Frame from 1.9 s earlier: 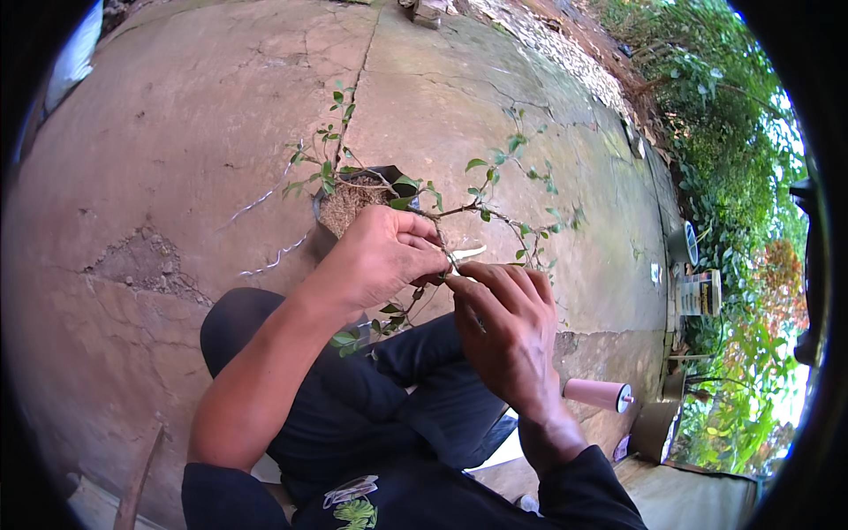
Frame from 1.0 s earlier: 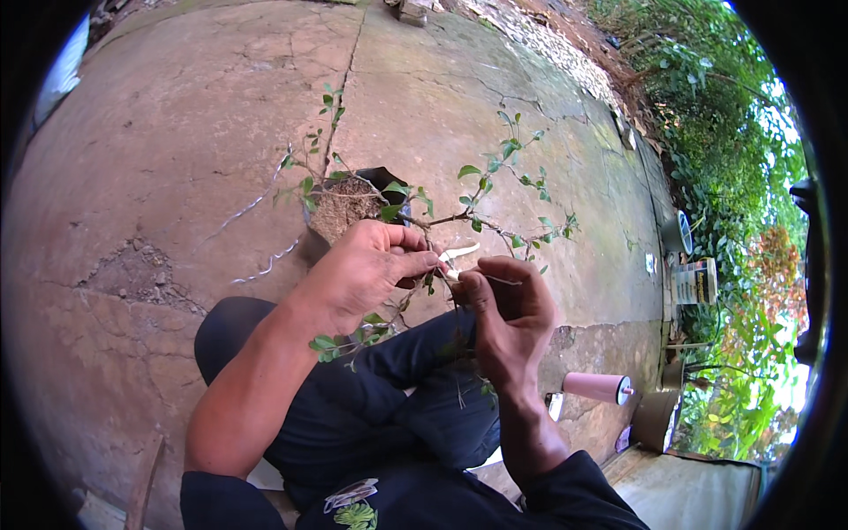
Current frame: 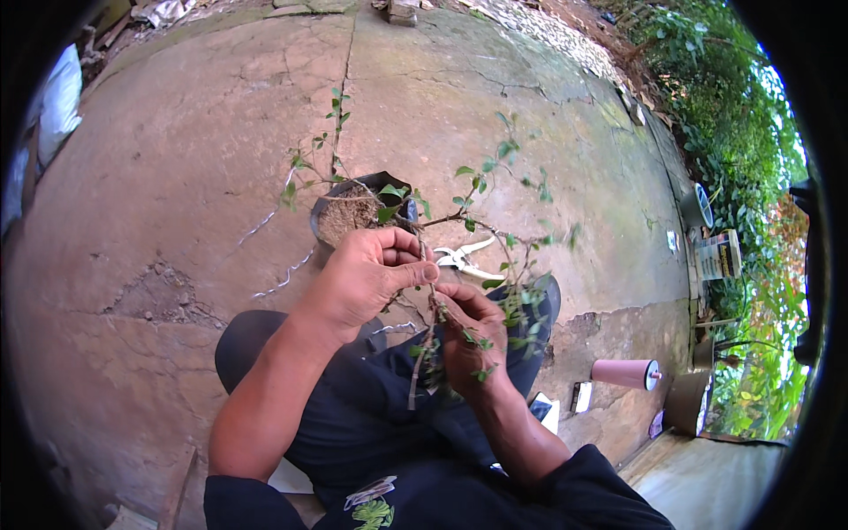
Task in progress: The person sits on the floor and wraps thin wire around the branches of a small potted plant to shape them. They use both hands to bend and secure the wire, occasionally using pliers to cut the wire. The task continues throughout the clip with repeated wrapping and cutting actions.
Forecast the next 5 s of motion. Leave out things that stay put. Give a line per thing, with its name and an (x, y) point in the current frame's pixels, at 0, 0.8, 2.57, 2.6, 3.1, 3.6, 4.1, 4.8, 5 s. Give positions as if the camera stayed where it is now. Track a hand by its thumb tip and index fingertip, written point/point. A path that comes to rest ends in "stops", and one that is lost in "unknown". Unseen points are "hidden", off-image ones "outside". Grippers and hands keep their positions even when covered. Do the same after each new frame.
thin silver wire: (436, 305) (418, 316) (445, 300) (445, 297) (434, 279) (425, 269) (441, 284) stops
left hand: (435, 269)/(431, 257) (438, 264)/(435, 256) (435, 260)/(427, 254) (433, 260)/(427, 254) (436, 261)/(431, 252) (430, 251)/(427, 246) (446, 260)/(433, 244) (430, 264)/(416, 244) (433, 265)/(418, 245)
right hand: (443, 295)/(435, 286) (425, 316)/(443, 279) (458, 308)/(456, 299) (465, 310)/(464, 300) (469, 334)/(439, 304) (456, 318)/(441, 280) (458, 321)/(453, 301) (470, 290)/(450, 292) (466, 281)/(463, 283)

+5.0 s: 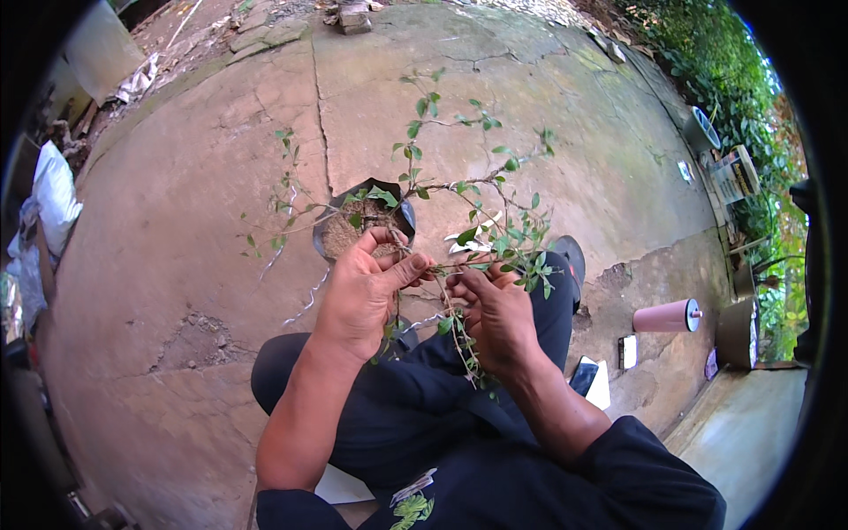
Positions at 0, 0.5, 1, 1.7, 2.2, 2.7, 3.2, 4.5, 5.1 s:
right hand: (465, 263)/(464, 265) (436, 301)/(441, 283) (489, 286)/(482, 287) (451, 301)/(456, 302) (442, 304)/(443, 297) (450, 303)/(454, 283) (456, 279)/(439, 281) (457, 301)/(462, 283) (456, 286)/(456, 285)

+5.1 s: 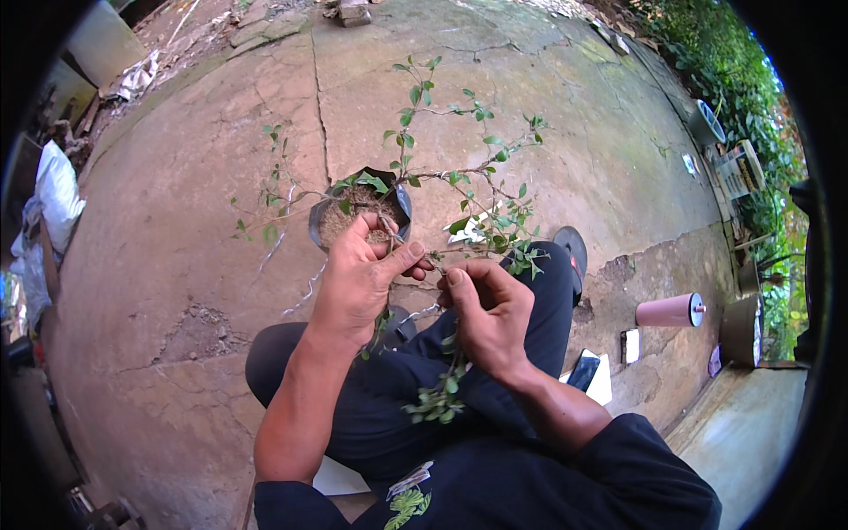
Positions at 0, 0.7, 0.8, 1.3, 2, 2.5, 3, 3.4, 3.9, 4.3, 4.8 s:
thin silver wire: (439, 269) (419, 283) (417, 281) (415, 267) (436, 256) hidden hidden hidden hidden hidden hidden
kinked silver wire piece: (420, 313) (420, 313) (420, 313) (420, 313) (420, 313) (420, 313) (420, 313) (415, 300) (408, 285) (408, 281) (398, 283)
left hand: (423, 242)/(403, 228) (418, 266)/(406, 240) (418, 263)/(406, 240) (412, 252)/(404, 236) (354, 266)/(357, 246) (380, 274)/(382, 263) (313, 248)/(329, 248) (321, 247)/(333, 246) (372, 285)/(366, 269) (389, 279)/(385, 278) (392, 267)/(387, 264)
right hand: (447, 273)/(447, 273) (427, 291)/(417, 293) (423, 286)/(412, 288) (431, 272)/(419, 258) (452, 255)/(439, 244) (436, 262)/(427, 257) (445, 257)/(444, 250) (424, 296)/(423, 294) (422, 275)/(422, 270) (413, 286)/(414, 282) (406, 290)/(403, 288)

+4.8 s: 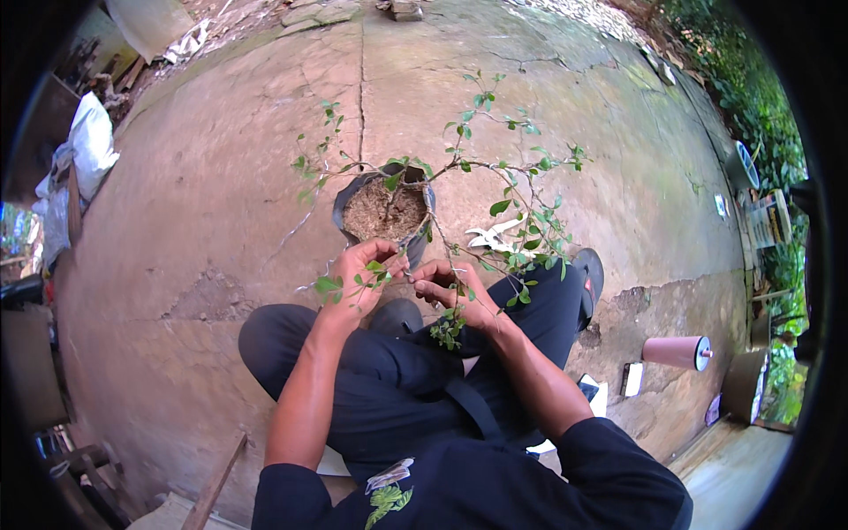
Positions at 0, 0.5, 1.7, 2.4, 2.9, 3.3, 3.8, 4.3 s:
kinked silver wire piece: (408, 276) (397, 267) (405, 266) (408, 265) (412, 267) (418, 259) (404, 235) (419, 254)
left hand: (407, 261)/(403, 257) (396, 252)/(399, 248) (398, 268)/(391, 271) (394, 264)/(387, 266) (400, 253)/(398, 260) (407, 255)/(410, 230) (405, 247)/(410, 234) (416, 240)/(432, 240)
right hand: (417, 285)/(415, 283) (408, 265)/(411, 269) (421, 276)/(411, 265) (423, 287)/(421, 263) (416, 268)/(416, 266) (422, 259)/(422, 254) (431, 241)/(435, 236) (446, 250)/(450, 247)

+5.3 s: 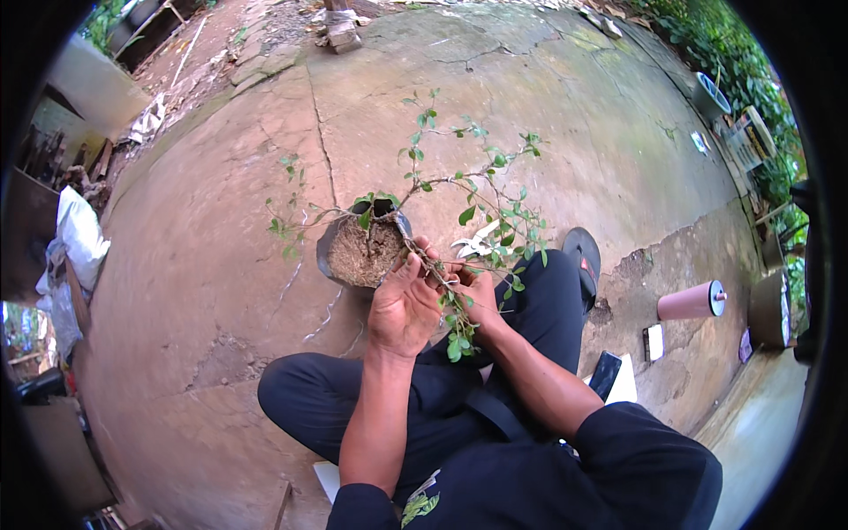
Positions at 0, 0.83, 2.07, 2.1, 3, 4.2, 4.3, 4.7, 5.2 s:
small potted plant: (392, 220) (388, 221) (366, 220) (362, 215) (381, 230) (384, 244) (382, 244) (387, 243) (384, 236)
kinked silver wire piece: (444, 268) (432, 289) (362, 224) (357, 223) (393, 266) (380, 314) (382, 310) (393, 307) (408, 319)
left hand: (401, 258)/(418, 241) (380, 266)/(382, 239) (310, 237)/(301, 220) (312, 234)/(301, 217) (333, 259)/(328, 243) (344, 298)/(348, 281) (351, 298)/(356, 285) (361, 294)/(368, 286) (364, 294)/(371, 286)
right hand: (438, 273)/(437, 271) (435, 273)/(437, 270) (381, 240)/(384, 240) (367, 230)/(371, 230) (379, 249)/(376, 234) (382, 264)/(378, 254) (381, 263)/(378, 254) (405, 273)/(406, 280) (456, 260)/(457, 265)

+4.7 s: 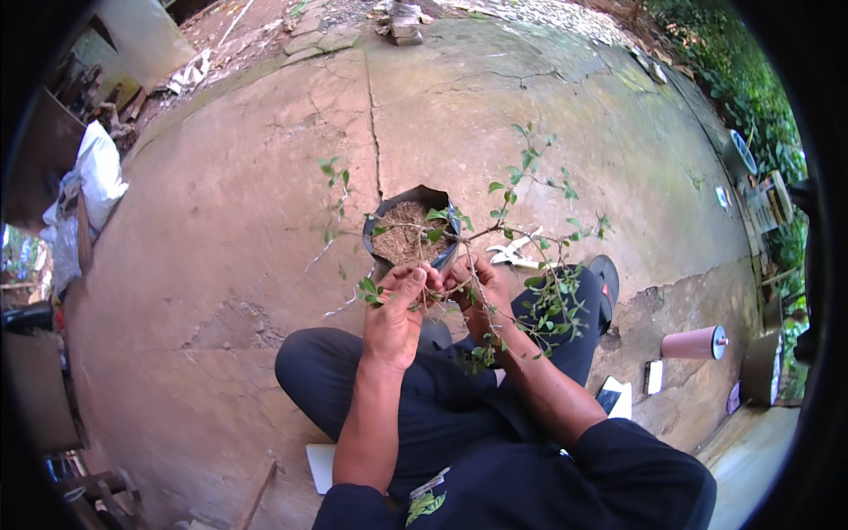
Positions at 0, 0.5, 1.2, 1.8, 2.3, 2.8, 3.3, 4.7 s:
small potted plant: (435, 233) (432, 226) (429, 224) (432, 222) (433, 219) (430, 222) (431, 222) (401, 234)
kinked silver wire piece: (440, 293) (457, 306) (443, 300) (456, 307) (449, 294) (439, 278) (437, 274) (423, 230)
left hand: (415, 274)/(421, 268) (419, 275)/(425, 268) (418, 272)/(418, 260) (403, 247)/(412, 244) (404, 234)/(424, 236) (433, 249)/(442, 249) (437, 260)/(433, 263) (435, 249)/(433, 242)
right hand: (456, 263)/(455, 271) (502, 261)/(500, 266) (456, 292)/(458, 276) (474, 285)/(465, 268) (469, 297)/(452, 277) (465, 303)/(442, 280) (470, 318)/(436, 275) (427, 214)/(415, 201)

